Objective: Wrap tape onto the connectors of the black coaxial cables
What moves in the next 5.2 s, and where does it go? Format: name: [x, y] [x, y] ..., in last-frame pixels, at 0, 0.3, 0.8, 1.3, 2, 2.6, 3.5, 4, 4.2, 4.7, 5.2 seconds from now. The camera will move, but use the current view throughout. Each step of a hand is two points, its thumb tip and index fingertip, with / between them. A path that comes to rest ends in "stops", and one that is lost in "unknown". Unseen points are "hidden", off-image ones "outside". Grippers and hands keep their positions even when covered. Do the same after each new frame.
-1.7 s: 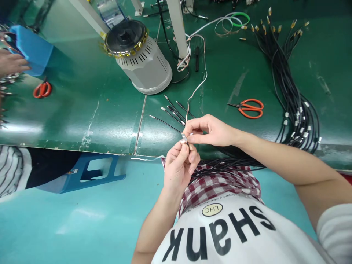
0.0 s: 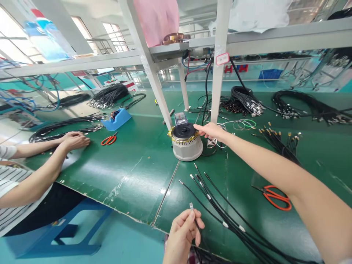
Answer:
black cable with metal connector: [196, 221] [196, 221] [203, 234] [228, 254] [230, 257] [232, 255] [231, 257] [232, 258] [232, 257] [235, 259] [236, 262]
small yellow tape piece: hidden [198, 134] [205, 161] [216, 230] [216, 234] [216, 233] [215, 228] [215, 230] [215, 227] [218, 231] [218, 231]
left hand: [195, 211]/[201, 217] [195, 210]/[202, 216] [202, 221]/[199, 210] [221, 240]/[213, 219] [223, 245]/[215, 223] [225, 242]/[216, 222] [223, 238]/[218, 240] [222, 238]/[221, 240] [222, 236]/[222, 239] [226, 245]/[224, 246] [225, 243]/[227, 249]
right hand: [195, 126]/[200, 135] [198, 133]/[200, 135] [207, 163]/[206, 164] [220, 233]/[220, 233] [221, 235]/[222, 237] [222, 236]/[224, 238] [223, 230]/[221, 233] [222, 231]/[217, 231] [222, 231]/[219, 231] [226, 238]/[224, 236] [224, 232]/[221, 235]

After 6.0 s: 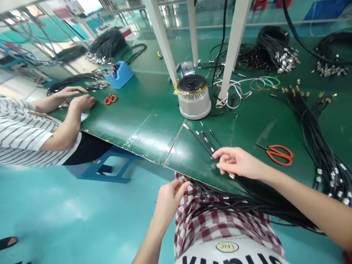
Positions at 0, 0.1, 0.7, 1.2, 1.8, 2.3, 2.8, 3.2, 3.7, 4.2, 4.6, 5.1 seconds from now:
orange-handled scissors: [277, 153] [277, 153] [277, 153] [277, 153] [280, 150] [289, 185] [287, 191] [287, 196] [292, 203] [293, 202] [293, 203] [285, 201]
black cable with metal connector: [212, 155] [217, 165] [227, 168] [235, 174] [249, 184] [242, 186] [244, 189] [244, 192] stops
left hand: [189, 182]/[185, 193] [186, 174]/[185, 175] [228, 160]/[232, 161] [247, 175]/[248, 172] [250, 188]/[259, 185] [245, 188]/[253, 185] [248, 191]/[254, 189] [248, 193]/[256, 192] [250, 199]/[258, 199] [252, 199]/[256, 198] [251, 200]/[257, 199] [250, 197]/[253, 197]
right hand: [216, 166]/[214, 164] [222, 175]/[218, 174] [234, 182]/[233, 186] [261, 166]/[256, 164] [290, 156]/[286, 149] [282, 186]/[279, 184] [280, 197]/[297, 191] [280, 199]/[300, 195] [281, 207]/[304, 205] [279, 208]/[301, 203] [279, 208]/[305, 206] [272, 202]/[295, 202]

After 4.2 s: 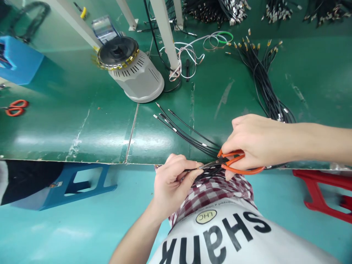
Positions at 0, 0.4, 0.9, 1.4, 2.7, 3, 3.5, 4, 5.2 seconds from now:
orange-handled scissors: [232, 161] [232, 162] [227, 162] [229, 162] [229, 167] [229, 124] [210, 116] [216, 119] [216, 119]
black cable with metal connector: [186, 172] [187, 172] [187, 171] [187, 171] [189, 174] [176, 166] [159, 159] [148, 177] [137, 182]
left hand: [200, 170]/[203, 169] [201, 172]/[203, 170] [200, 169]/[201, 169] [200, 171]/[201, 170] [200, 173]/[202, 172] [188, 167]/[190, 162] [160, 157]/[162, 154] [151, 159]/[158, 159] [119, 174]/[144, 165]
right hand: [224, 170]/[244, 158] [224, 171]/[247, 159] [221, 166]/[241, 158] [221, 174]/[242, 161] [224, 169]/[244, 165] [218, 133]/[230, 132] [212, 118]/[213, 118] [142, 155]/[150, 161] unknown

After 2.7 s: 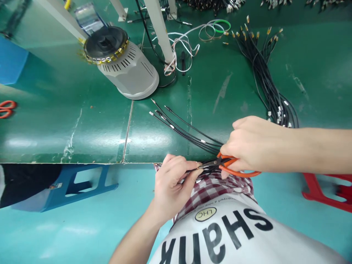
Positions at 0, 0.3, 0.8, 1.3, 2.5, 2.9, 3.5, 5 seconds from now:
orange-handled scissors: [229, 164] [228, 119] [210, 111] [224, 113] stops
black cable with metal connector: [187, 173] [173, 165] [154, 158] [144, 177] [133, 182] [139, 198] [169, 174] [172, 176]
left hand: [198, 171]/[200, 170] [185, 165]/[187, 161] [155, 156]/[156, 153] [145, 158]/[153, 158] [110, 176]/[139, 165] [115, 198]/[135, 160] [161, 163]/[161, 148] [165, 162]/[163, 148]
right hand: [224, 166]/[244, 161] [216, 129]/[229, 127] [210, 113]/[211, 113] [132, 156]/[142, 161] unknown

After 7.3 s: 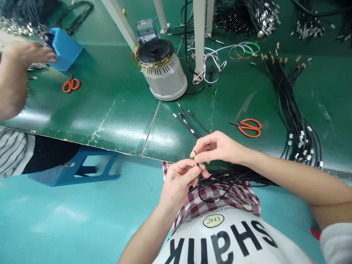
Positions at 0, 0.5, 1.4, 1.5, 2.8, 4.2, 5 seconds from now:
black cable with metal connector: [199, 177] [190, 173] [184, 185] hidden hidden hidden hidden
black cable with metal connector: hidden [198, 140] [198, 140] [195, 138] [191, 138] [194, 143] [203, 102]
small yellow tape piece: [196, 160] [182, 157] hidden hidden hidden hidden hidden
left hand: [200, 165]/[201, 169] [182, 160]/[188, 154] [183, 152]/[184, 155] [188, 152]/[187, 161] [175, 148]/[176, 147] [196, 145]/[193, 146] [204, 110]/[203, 109]
right hand: [196, 161]/[194, 158] [201, 137]/[201, 138] [206, 136]/[206, 129] [200, 142]/[205, 139] [196, 144]/[198, 145] [200, 124]/[201, 127] [204, 97]/[205, 102]

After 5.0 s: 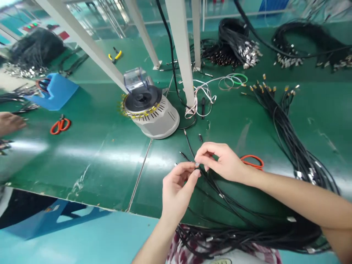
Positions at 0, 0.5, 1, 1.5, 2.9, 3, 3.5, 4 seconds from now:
black cable with metal connector: [195, 172] [194, 155] [196, 154] [197, 153] [195, 153] [195, 152] [196, 151] [192, 152]
left hand: [199, 171]/[197, 167] [194, 157]/[197, 155] [193, 157]/[197, 154] [198, 154]/[200, 151] [186, 148]/[191, 148] [186, 148]/[189, 151] [195, 152]/[196, 151] [194, 152]/[193, 155]
right hand: [197, 160]/[199, 163] [194, 148]/[197, 149] [196, 145]/[198, 142] [197, 145]/[199, 142] [197, 141]/[198, 141] [197, 141]/[198, 141] [197, 142]/[196, 140] [195, 148]/[195, 150]

